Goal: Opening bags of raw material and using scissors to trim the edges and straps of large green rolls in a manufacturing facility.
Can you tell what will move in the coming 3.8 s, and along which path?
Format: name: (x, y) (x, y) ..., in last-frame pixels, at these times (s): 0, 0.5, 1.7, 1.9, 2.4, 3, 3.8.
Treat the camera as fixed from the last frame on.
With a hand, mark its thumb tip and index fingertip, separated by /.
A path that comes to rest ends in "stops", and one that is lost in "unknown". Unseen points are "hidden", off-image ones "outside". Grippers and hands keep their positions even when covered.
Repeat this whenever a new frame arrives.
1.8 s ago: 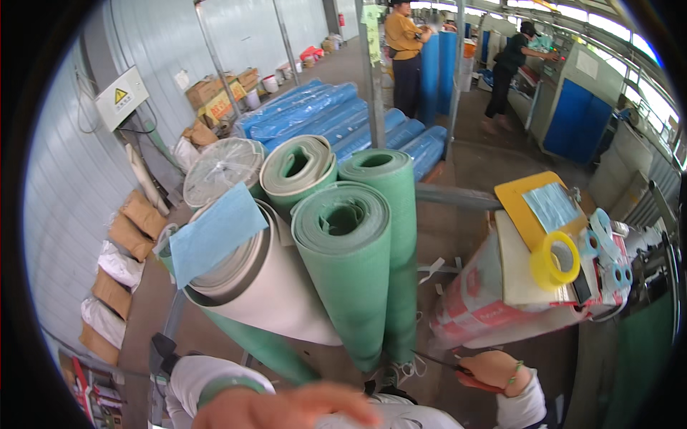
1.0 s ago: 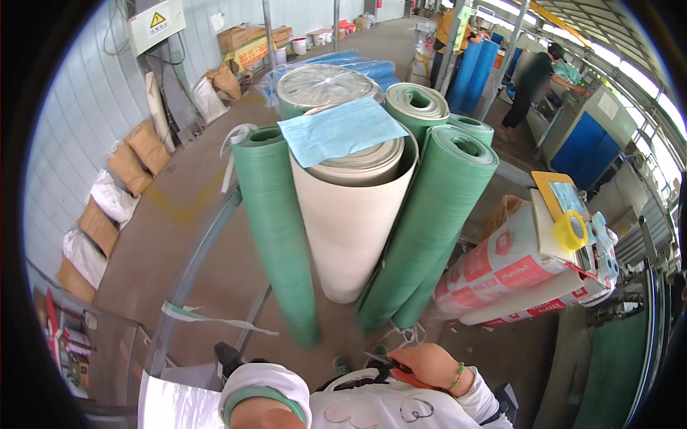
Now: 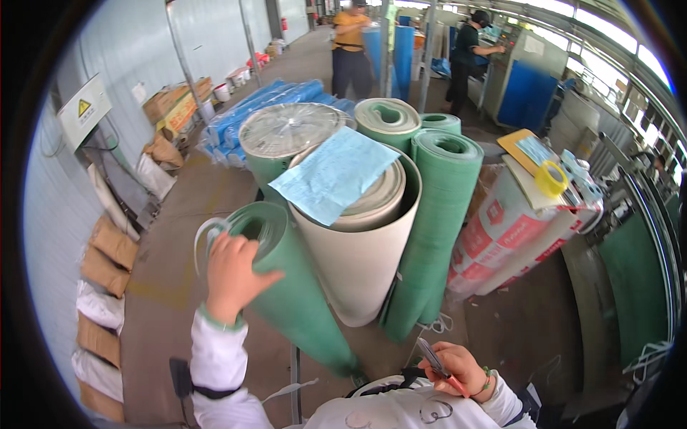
red-handled scissors: (442, 371) (529, 343) (463, 273) (450, 278) (479, 272) (440, 267) (488, 265)
green woven fabric roll: (295, 290) (377, 358) (391, 321) (391, 326) (403, 307) stops
whitish edge strip: (206, 231) (255, 277) (362, 251) (365, 254) (291, 257) (329, 291) (289, 275)
left hand: (276, 269)/(252, 251) outside/(391, 424) (363, 284)/(358, 281) (371, 280)/(365, 282) (246, 295)/(253, 287) (348, 272)/(344, 263) (223, 278)/(214, 271)
right hand: (434, 386)/(430, 369) (507, 367)/(501, 343) (479, 281)/(481, 263) (465, 286)/(466, 273) (486, 280)/(486, 268) (456, 273)/(455, 255) (496, 279)/(492, 261)

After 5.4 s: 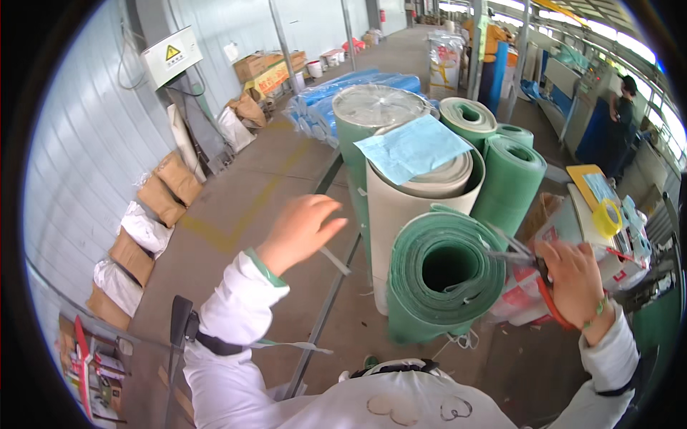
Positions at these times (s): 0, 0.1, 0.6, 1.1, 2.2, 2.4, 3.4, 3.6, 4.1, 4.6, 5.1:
red-handled scissors: (535, 264) (532, 249) (526, 277) (540, 275) (548, 267) (530, 288) (518, 254) (484, 279) (497, 272) (498, 272) (418, 318)
green woven fabric roll: (442, 279) (442, 279) (450, 282) (454, 280) (464, 287) (460, 286) (423, 297) (423, 297) (423, 297) (416, 290) (402, 270)
left hand: (340, 221)/(339, 209) (393, 249)/(393, 223) (426, 322)/(432, 291) (434, 312)/(430, 294) (444, 324)/(438, 306) (439, 325)/(436, 307) (405, 252)/(403, 246) (377, 259)/(379, 257) (315, 302)/(313, 301) (379, 278)/(380, 267) (388, 334)/(399, 341)
right hand: (539, 281)/(542, 251) (540, 264)/(540, 239) (535, 288)/(542, 271) (551, 285)/(554, 264) (551, 278)/(556, 266) (542, 294)/(545, 278) (521, 267)/(521, 246) (494, 287)/(490, 251) (501, 290)/(503, 263) (490, 304)/(495, 246) (428, 331)/(415, 290)

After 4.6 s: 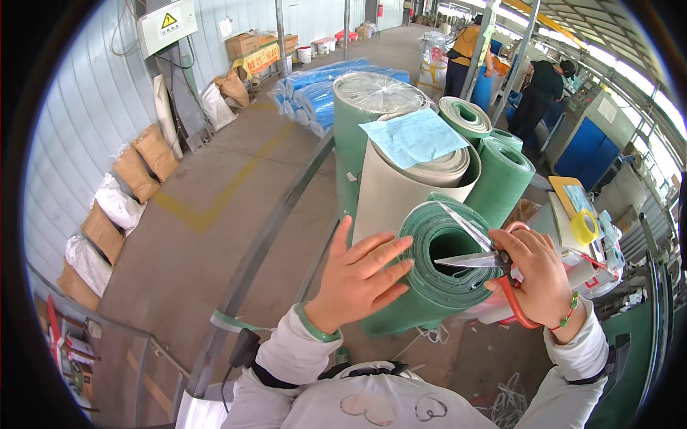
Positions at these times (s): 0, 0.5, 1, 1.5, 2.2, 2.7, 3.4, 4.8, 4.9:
red-handled scissors: (498, 260) (418, 301) (572, 346) hidden hidden hidden (540, 343) (522, 391) (521, 390)
green woven fabric roll: (435, 268) (416, 254) (494, 323) (494, 392) (424, 364) (368, 325) (491, 343) (466, 268) (464, 266)
left hand: (380, 261)/(383, 249) (369, 323)/(379, 330) (386, 355)/(397, 355) (418, 369)/(428, 368) (416, 374)/(423, 370) (434, 390)/(438, 376) (512, 393)/(514, 359) (497, 225)/(514, 198) (495, 221)/(513, 198)
right hand: (489, 289)/(497, 234) (426, 315)/(418, 273) (547, 351)/(580, 305) unknown

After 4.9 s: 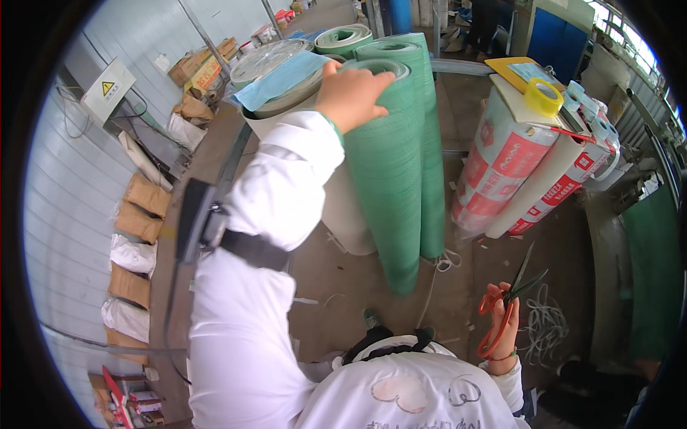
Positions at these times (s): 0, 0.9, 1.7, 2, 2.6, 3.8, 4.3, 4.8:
red-handled scissors: (507, 300) (455, 265) (493, 301) (532, 319) (508, 308) outside outside outside
light blue paper sheet: (279, 80) (279, 80) (279, 80) (279, 80) (279, 80) (535, 405) outside outside
green and white fabric strip: (305, 301) (211, 307) (391, 288) (389, 257) (331, 291) hidden hidden hidden
left hand: (377, 112)/(386, 82) (207, 271)/(204, 274) (442, 326)/(443, 317) (370, 274)/(364, 272) (288, 114)/(272, 94) (526, 416)/(526, 426) outside unknown
right hand: (500, 300)/(500, 286) (447, 272)/(442, 257) (485, 302)/(485, 286) (515, 330)/(514, 315) (498, 311)/(504, 295) outside outside unknown

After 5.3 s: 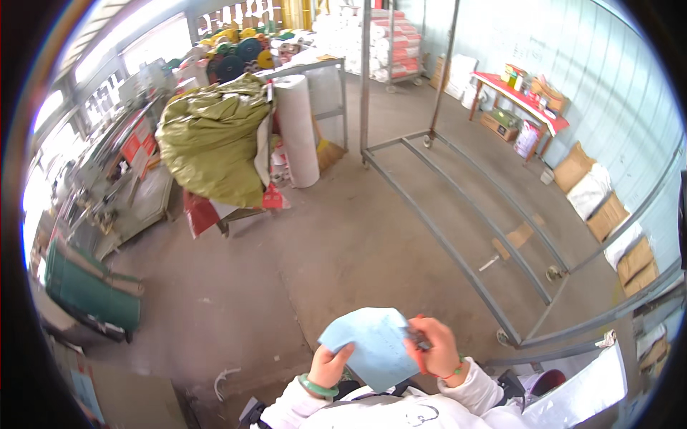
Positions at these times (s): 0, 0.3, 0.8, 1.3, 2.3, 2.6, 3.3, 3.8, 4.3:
red-handled scissors: (416, 343) (492, 262) (449, 139) (483, 148) (429, 79) (422, 73) (426, 60) (434, 56) (464, 62)
light blue paper sheet: (370, 345) (410, 243) (351, 156) (390, 99) (384, 65) (391, 67) (409, 62) (426, 57) (458, 64)
left hand: (350, 345)/(352, 332) (384, 233)/(384, 222) (338, 150)/(338, 151) (380, 93)/(380, 95) (380, 62)/(379, 63) (382, 62)/(382, 64) (402, 58)/(403, 59) (420, 55)/(422, 56) (454, 61)/(456, 63)
right hand: (409, 341)/(413, 321) (482, 259)/(484, 251) (447, 136)/(442, 139) (485, 143)/(480, 149) (428, 78)/(425, 81) (420, 73)/(418, 75) (422, 59)/(424, 60) (431, 55)/(433, 55) (461, 62)/(465, 62)

